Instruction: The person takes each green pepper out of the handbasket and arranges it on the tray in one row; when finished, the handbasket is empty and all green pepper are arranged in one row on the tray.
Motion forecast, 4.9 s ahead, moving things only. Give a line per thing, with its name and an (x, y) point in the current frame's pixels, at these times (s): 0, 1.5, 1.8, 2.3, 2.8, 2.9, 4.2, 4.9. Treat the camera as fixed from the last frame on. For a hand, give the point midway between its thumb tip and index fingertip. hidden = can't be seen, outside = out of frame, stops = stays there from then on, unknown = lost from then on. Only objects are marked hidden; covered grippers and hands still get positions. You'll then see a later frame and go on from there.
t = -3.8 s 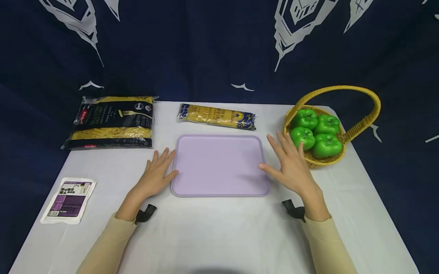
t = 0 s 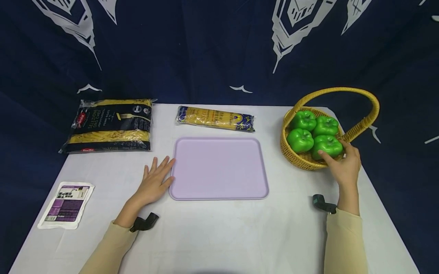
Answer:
green bell pepper: (327, 148) (252, 141) (218, 142) (191, 150) (187, 154) stops
right hand: (337, 146) (261, 142) (226, 143) (197, 151) (193, 154) (193, 155) (207, 152) (297, 137)

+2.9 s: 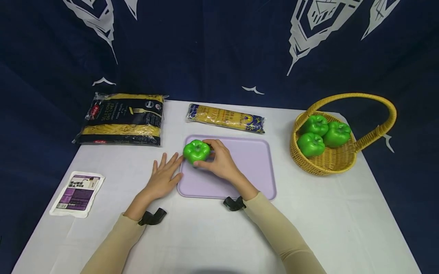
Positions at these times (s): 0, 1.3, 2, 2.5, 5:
right hand: (203, 153) (217, 151) (308, 141) (348, 138) (322, 142)

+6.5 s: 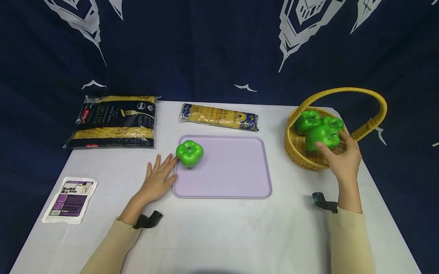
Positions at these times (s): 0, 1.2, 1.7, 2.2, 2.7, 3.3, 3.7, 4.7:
green bell pepper: (322, 138) (243, 143) (222, 146) (218, 151) stops
right hand: (333, 137) (250, 142) (228, 146) (223, 150) (224, 150) (233, 150) (250, 151) (350, 123)

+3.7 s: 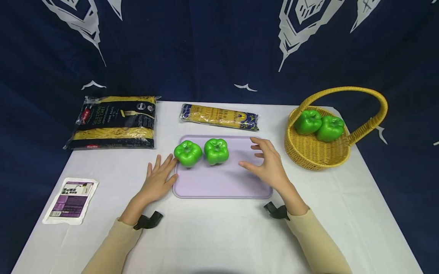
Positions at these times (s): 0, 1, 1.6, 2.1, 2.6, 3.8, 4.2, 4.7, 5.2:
green bell pepper: (331, 128) (331, 128) (331, 128) (331, 128) (331, 128) (332, 128) (332, 129) (336, 129) (346, 131)
right hand: (250, 151) (350, 123) (348, 119) (344, 119) (342, 122) (341, 126) (342, 126) (346, 127) (356, 129)

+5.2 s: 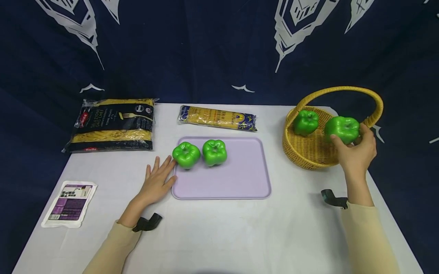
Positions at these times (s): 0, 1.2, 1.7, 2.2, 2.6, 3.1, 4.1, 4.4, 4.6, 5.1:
green bell pepper: (342, 130) (265, 140) (244, 147) (241, 150) stops
right hand: (353, 128) (276, 142) (253, 147) (248, 150) (248, 150) (249, 150) (324, 124) (334, 117) (334, 115) (324, 114)

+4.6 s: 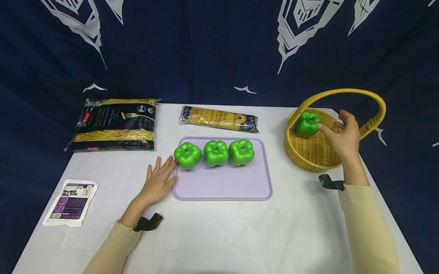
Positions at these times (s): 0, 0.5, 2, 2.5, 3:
right hand: (336, 117) (326, 116) (317, 120) (319, 121) unknown

